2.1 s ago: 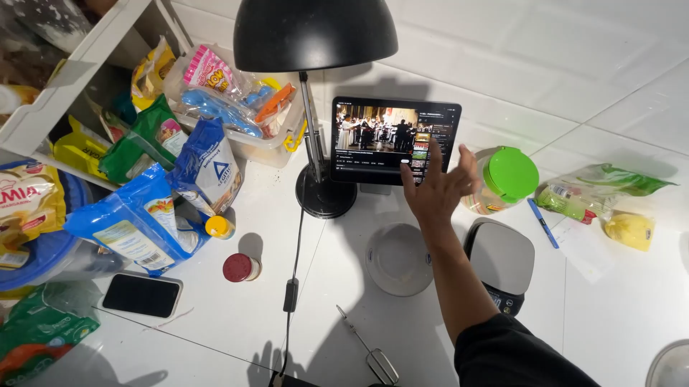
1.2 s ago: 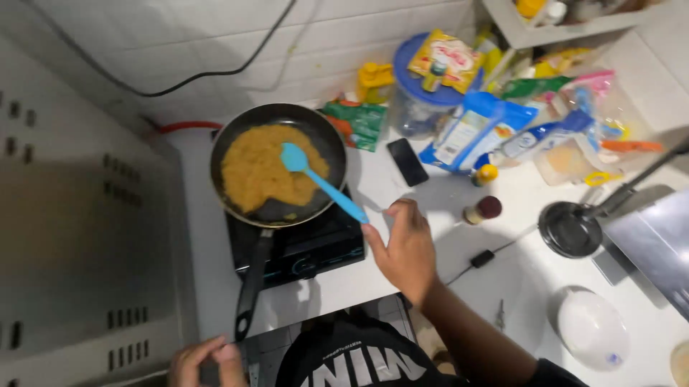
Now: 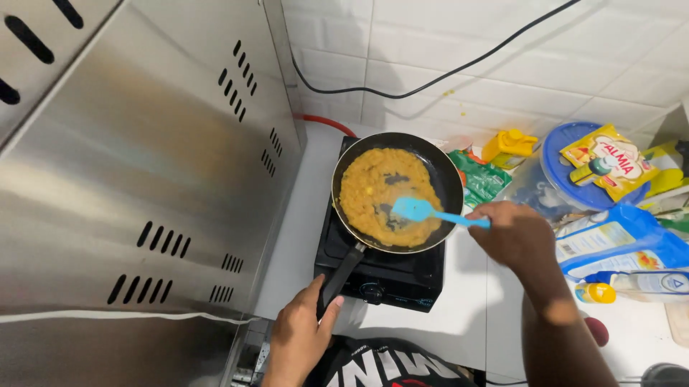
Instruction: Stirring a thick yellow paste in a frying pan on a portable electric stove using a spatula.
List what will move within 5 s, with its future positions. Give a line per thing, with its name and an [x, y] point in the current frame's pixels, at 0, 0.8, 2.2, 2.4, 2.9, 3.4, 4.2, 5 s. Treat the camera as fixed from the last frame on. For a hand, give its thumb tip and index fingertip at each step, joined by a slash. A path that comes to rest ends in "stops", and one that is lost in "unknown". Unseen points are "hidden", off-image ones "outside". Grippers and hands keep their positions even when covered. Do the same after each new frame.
light blue silicone spatula: [439, 215] [448, 187] [468, 202] [432, 234] [399, 202] [435, 221] [449, 198] [388, 195]
left hand: [340, 300]/[322, 276] [320, 332]/[292, 310] [339, 303]/[317, 292] [339, 304]/[318, 290] [337, 309]/[317, 288] [338, 310]/[317, 291] [331, 319]/[314, 296] [336, 306]/[319, 282]
right hand: [473, 225]/[472, 216] [467, 200]/[468, 193] [492, 186]/[507, 191] [453, 242]/[469, 239] [415, 220]/[418, 217] [470, 229]/[467, 224] [476, 209]/[469, 209] [420, 200]/[417, 195]

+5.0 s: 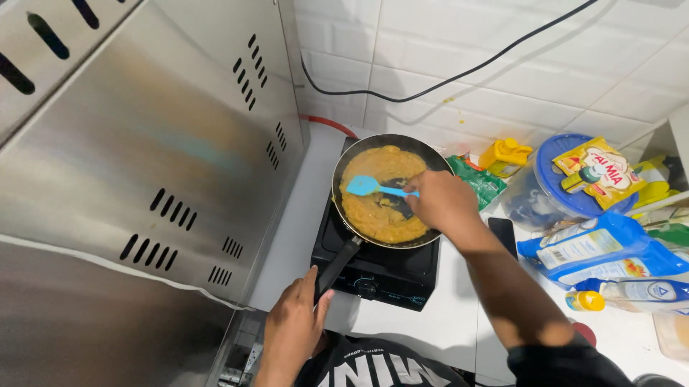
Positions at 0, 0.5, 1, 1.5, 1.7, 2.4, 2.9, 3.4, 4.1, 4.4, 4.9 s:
light blue silicone spatula: [384, 189] [428, 167] [404, 206] [437, 200] [423, 233] [406, 226] [419, 175] [398, 213] [424, 238] [421, 161] [462, 195]
left hand: [329, 294]/[314, 270] [332, 294]/[315, 272] [317, 313]/[303, 285] [320, 310]/[306, 281] [319, 307]/[308, 283] [318, 306]/[309, 277] [318, 306]/[309, 277] [319, 307]/[310, 276] [323, 302]/[313, 272] [321, 298]/[312, 268] [326, 290]/[313, 269]
right hand: [415, 195]/[412, 192] [455, 180]/[444, 181] [421, 213]/[419, 209] [462, 211]/[459, 208] [445, 238]/[442, 240] [441, 236]/[435, 229] [443, 188]/[440, 193] [417, 217]/[414, 217] [445, 246]/[442, 242] [464, 179]/[463, 181] [519, 203]/[485, 193]

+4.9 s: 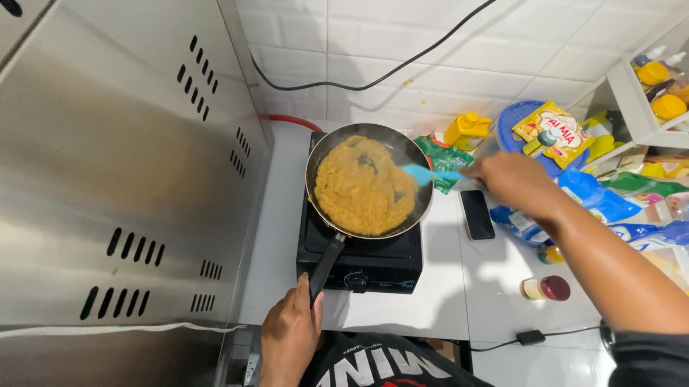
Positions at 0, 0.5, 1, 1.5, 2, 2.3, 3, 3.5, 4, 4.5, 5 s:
light blue silicone spatula: [439, 175] [362, 201] [373, 207] [415, 179] [417, 220] [418, 209] [316, 167] [428, 154] [380, 212] [383, 168] [382, 198]
left hand: [322, 295]/[305, 276] [324, 299]/[309, 275] [324, 300]/[308, 274] [325, 300]/[308, 274] [325, 300]/[308, 273] [324, 301]/[306, 276] [320, 306]/[306, 283] [318, 304]/[306, 283] [322, 304]/[308, 279] [319, 306]/[306, 281] [316, 313]/[303, 286]
right hand: [494, 176]/[460, 171] [397, 213]/[388, 212] [395, 214]/[388, 209] [444, 194]/[432, 186] [446, 227]/[434, 222] [465, 218]/[439, 211] [341, 145]/[344, 159] [454, 132]/[438, 141] [400, 227]/[391, 223] [413, 177]/[410, 180] [397, 209]/[395, 200]

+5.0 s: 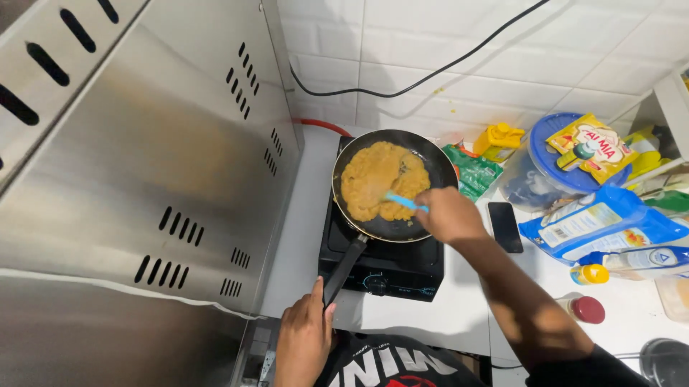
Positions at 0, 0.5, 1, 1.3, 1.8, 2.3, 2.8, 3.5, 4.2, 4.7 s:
light blue silicone spatula: [403, 201] [427, 202] [419, 214] [392, 195] [405, 209] [436, 171] [393, 208] [399, 175] [416, 162] [428, 136]
left hand: [332, 309]/[321, 281] [336, 308]/[316, 280] [343, 294]/[324, 267] [344, 295]/[327, 268] [335, 300]/[322, 274] [338, 297]/[326, 277] [341, 295]/[324, 269] [341, 293]/[327, 267] [338, 289]/[325, 265] [335, 289]/[323, 271]
right hand: [417, 212]/[416, 204] [448, 211]/[448, 209] [439, 224]/[439, 221] [406, 207]/[405, 204] [432, 218]/[434, 222] [453, 189]/[451, 180] [417, 221]/[409, 212] [412, 189]/[411, 183] [464, 165]/[446, 173] [480, 136]/[454, 130]

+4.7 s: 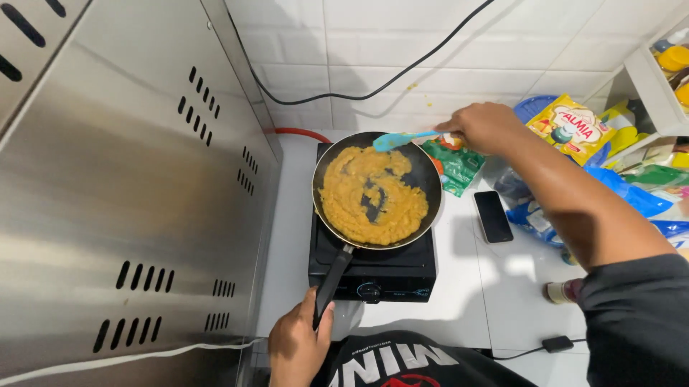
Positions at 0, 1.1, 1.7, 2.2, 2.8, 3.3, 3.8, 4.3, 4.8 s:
light blue silicone spatula: [411, 138] [398, 179] [388, 213] [414, 163] [409, 222] [409, 203] [381, 191] [413, 203] [404, 181]
left hand: [330, 308]/[317, 290] [333, 308]/[319, 288] [334, 308]/[318, 286] [333, 310]/[317, 286] [330, 317]/[310, 296] [331, 318]/[312, 298] [321, 332]/[305, 309] [328, 327]/[299, 294] [331, 316]/[312, 288]
right hand: [463, 134]/[437, 129] [426, 188]/[426, 181] [420, 214]/[419, 215] [442, 171]/[443, 183] [441, 232]/[441, 228] [440, 219]/[438, 217] [407, 198]/[403, 204] [447, 201]/[442, 206] [425, 193]/[423, 191]

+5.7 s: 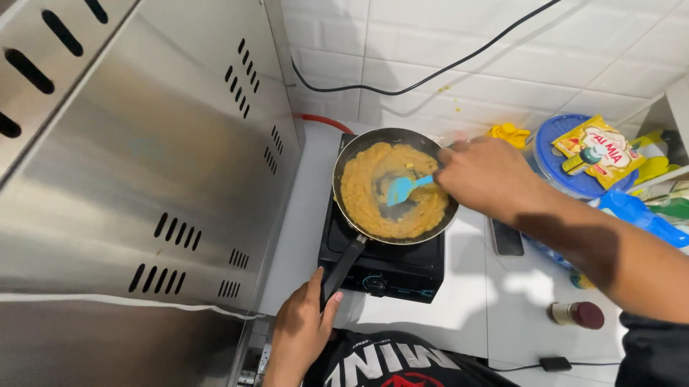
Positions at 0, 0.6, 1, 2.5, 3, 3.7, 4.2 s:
light blue silicone spatula: [415, 184] [403, 130] [456, 202] [399, 196] [419, 215] [406, 217] [434, 226]
right hand: [454, 179]/[458, 187] [434, 105]/[432, 117] [491, 177]/[490, 184] [422, 202]/[415, 208] [454, 218]/[452, 220] [433, 229]/[426, 220] [468, 236]/[463, 234]

